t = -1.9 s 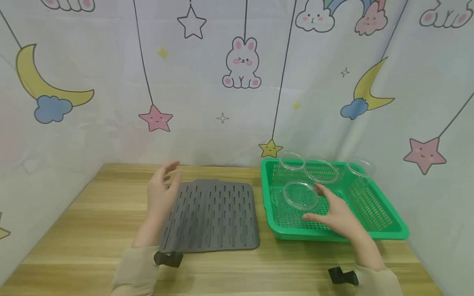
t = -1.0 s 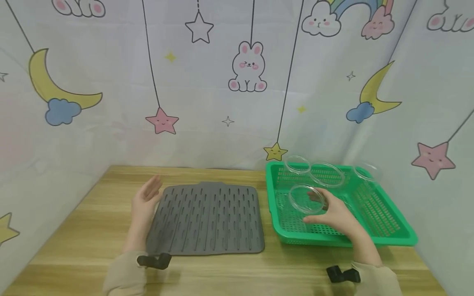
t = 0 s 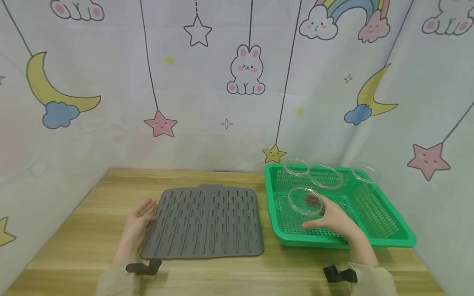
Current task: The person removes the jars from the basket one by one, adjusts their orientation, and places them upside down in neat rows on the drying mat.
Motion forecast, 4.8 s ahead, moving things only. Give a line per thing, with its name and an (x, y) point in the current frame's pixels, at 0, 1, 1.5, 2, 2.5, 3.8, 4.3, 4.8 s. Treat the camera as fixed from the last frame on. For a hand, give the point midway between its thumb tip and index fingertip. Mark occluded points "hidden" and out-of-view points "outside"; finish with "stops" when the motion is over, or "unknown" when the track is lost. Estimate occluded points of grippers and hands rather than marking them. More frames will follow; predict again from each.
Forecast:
wide clear plastic jar: (301, 215) (305, 205) (299, 193) (276, 174) (243, 181) (226, 193) (223, 193) (214, 180)
left hand: (151, 206) (151, 208) (151, 195) (162, 178) (174, 177) (197, 186) (194, 186) (185, 182)
right hand: (299, 207) (303, 196) (297, 185) (271, 172) (225, 177) (204, 193) (201, 194) (231, 169)

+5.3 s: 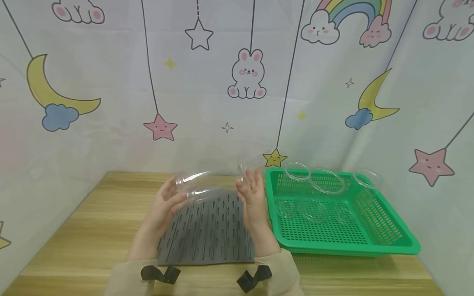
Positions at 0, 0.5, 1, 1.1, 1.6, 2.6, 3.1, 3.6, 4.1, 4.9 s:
wide clear plastic jar: (211, 183) (213, 183) (214, 183) (213, 183) (215, 185) (209, 177) (198, 177) (187, 182) (181, 187) (175, 191)
left hand: (184, 182) (184, 183) (186, 184) (186, 184) (186, 185) (155, 193) (147, 205) (149, 209) stops
right hand: (245, 172) (236, 179) (234, 177) (234, 178) (234, 178) (227, 168) (208, 165) (190, 170) (183, 174) (175, 178)

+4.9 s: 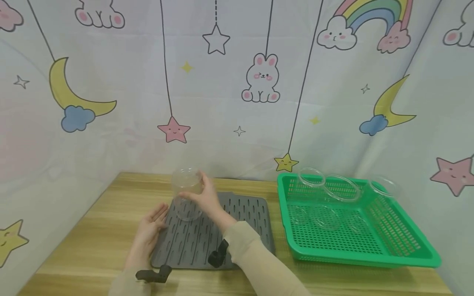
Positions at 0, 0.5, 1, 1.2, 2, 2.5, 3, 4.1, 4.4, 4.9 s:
right hand: (188, 180) (187, 180) (192, 179) (195, 176) (245, 162) (315, 160) (383, 174) (371, 192) (369, 193) (367, 192)

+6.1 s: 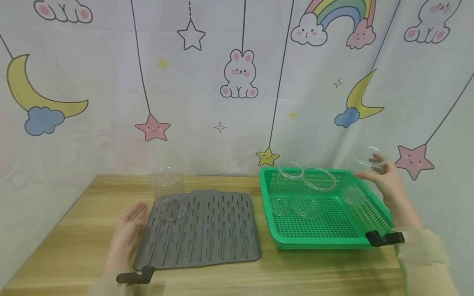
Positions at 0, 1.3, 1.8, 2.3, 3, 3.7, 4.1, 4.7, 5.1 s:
tall narrow clear plastic jar: (362, 178) (294, 162) (255, 182) (238, 195) (237, 197) (218, 183) (213, 179) (217, 179) (219, 181)
left hand: (141, 210) (165, 179) (192, 185) (205, 191) (205, 193) (183, 185) (176, 182) (181, 185) (183, 185)
right hand: (356, 161) (274, 153) (229, 182) (213, 197) (211, 197) (230, 178) (248, 170) (241, 173) (242, 172)

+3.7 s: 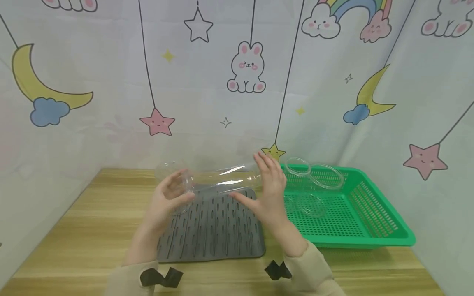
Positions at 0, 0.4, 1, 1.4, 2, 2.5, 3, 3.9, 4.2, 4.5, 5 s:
tall narrow clear plastic jar: (224, 180) (220, 175) (224, 176) (226, 178) (226, 180) (226, 181) (222, 177) (208, 179) (206, 182) (207, 184) (205, 185)
left hand: (189, 181) (182, 178) (187, 181) (189, 181) (187, 183) (163, 176) (140, 181) (143, 203) (144, 205) (147, 206) (148, 208)
right hand: (236, 175) (255, 167) (248, 170) (249, 169) (248, 166) (248, 163) (236, 160) (209, 164) (206, 166) (205, 168) (204, 169)

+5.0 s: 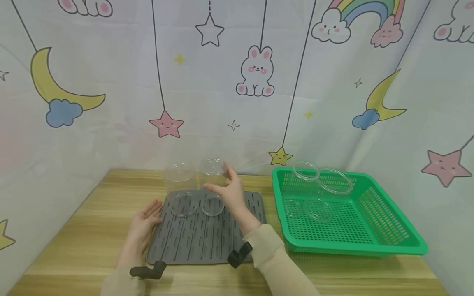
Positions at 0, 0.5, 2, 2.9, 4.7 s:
right hand: (212, 171) (211, 170) (249, 155) (330, 155) (326, 187)

